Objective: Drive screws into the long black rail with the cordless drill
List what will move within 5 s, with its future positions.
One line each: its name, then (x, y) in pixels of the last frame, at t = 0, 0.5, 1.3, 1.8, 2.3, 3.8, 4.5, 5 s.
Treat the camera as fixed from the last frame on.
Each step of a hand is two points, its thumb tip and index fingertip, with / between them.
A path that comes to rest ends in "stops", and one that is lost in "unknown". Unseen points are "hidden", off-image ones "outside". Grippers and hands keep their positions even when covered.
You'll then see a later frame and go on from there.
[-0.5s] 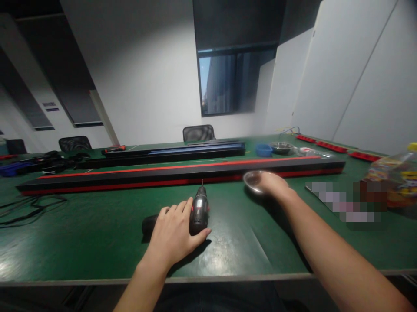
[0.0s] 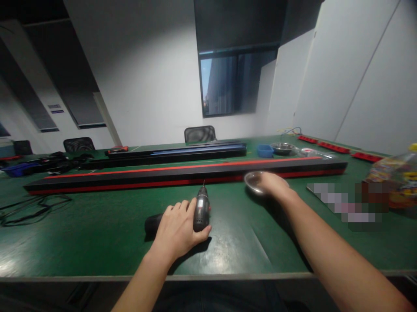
left hand: (207, 225)/(198, 203) (205, 228)/(200, 204) (208, 236)/(203, 206) (207, 236)/(203, 207) (206, 237)/(203, 208) (208, 226)/(201, 204) (210, 219)/(201, 202) (209, 219)/(200, 202)

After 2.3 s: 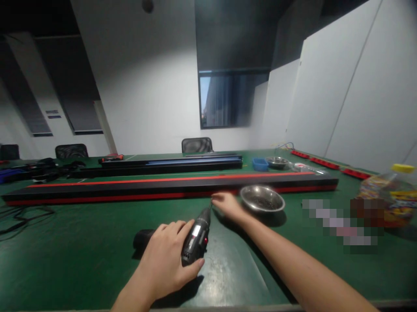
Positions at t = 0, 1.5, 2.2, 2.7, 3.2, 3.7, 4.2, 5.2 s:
black cordless drill: (189, 240) (189, 238) (190, 232) (190, 231) (190, 232) (190, 231) (190, 233) (190, 236)
left hand: (200, 257)/(198, 224) (202, 244)/(195, 220) (204, 237)/(195, 218) (204, 237)/(194, 218) (205, 237)/(195, 218) (204, 236)/(194, 219) (205, 237)/(194, 222) (202, 245)/(195, 224)
right hand: (212, 201)/(210, 196) (214, 201)/(211, 195) (214, 202)/(210, 198) (213, 204)/(209, 200) (212, 207)/(209, 203) (219, 196)/(219, 197) (247, 186)/(250, 191) (251, 198)/(255, 195)

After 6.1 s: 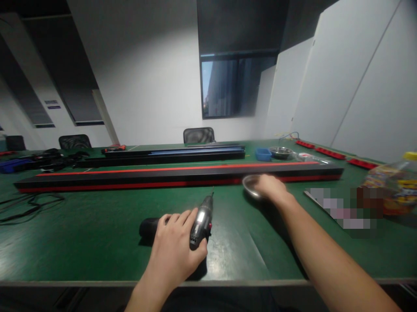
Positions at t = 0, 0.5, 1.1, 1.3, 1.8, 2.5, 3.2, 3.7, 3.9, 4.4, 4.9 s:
right hand: (253, 188)/(258, 186) (252, 182)/(259, 183) (214, 184)/(213, 186) (214, 183)/(213, 185) (214, 186)/(212, 188) (214, 185)/(212, 189) (214, 186)/(211, 188) (214, 187)/(211, 187) (214, 188)/(211, 187) (211, 189)/(211, 190) (213, 185)/(212, 187)

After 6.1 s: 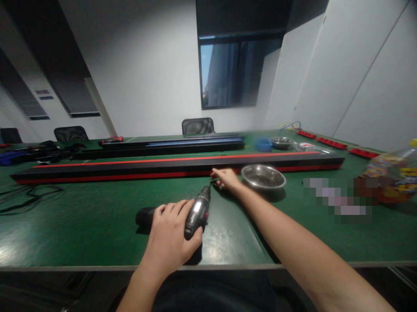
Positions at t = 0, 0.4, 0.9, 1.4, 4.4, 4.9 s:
black cordless drill: (190, 215) (191, 215) (190, 213) (191, 208) (186, 207) (186, 207)
left hand: (198, 225)/(197, 203) (198, 225)/(198, 203) (198, 220)/(196, 200) (201, 209)/(196, 195) unknown

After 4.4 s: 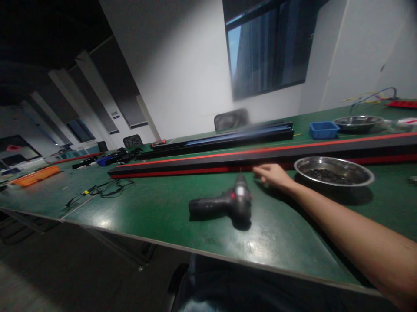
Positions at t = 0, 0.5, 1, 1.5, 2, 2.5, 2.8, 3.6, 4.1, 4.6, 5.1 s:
black cordless drill: (231, 204) (231, 204) (231, 204) (235, 203) (234, 203) (235, 204) (236, 208) stops
right hand: (253, 170)/(254, 174) (255, 170)/(254, 174) (255, 171)/(253, 175) (281, 156)/(288, 163) unknown

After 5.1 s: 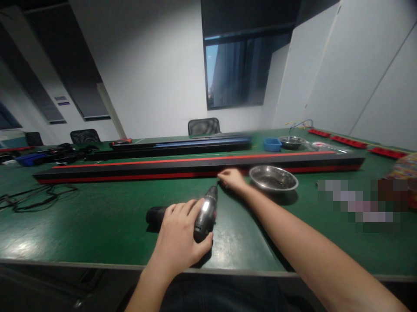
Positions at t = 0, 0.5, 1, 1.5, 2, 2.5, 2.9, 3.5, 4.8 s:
left hand: (209, 231)/(208, 202) (209, 231)/(207, 201) (208, 231)/(207, 202) (208, 231)/(207, 202) (209, 231)/(207, 201) (208, 229)/(206, 200) (210, 220)/(204, 195) (210, 216)/(204, 194) (209, 215)/(205, 193)
right hand: (219, 176)/(218, 177) (219, 176)/(218, 177) (219, 176)/(217, 177) (219, 175)/(217, 178) (218, 175)/(217, 177) (218, 175)/(218, 178) (217, 176)/(217, 178) (256, 170)/(260, 169) unknown

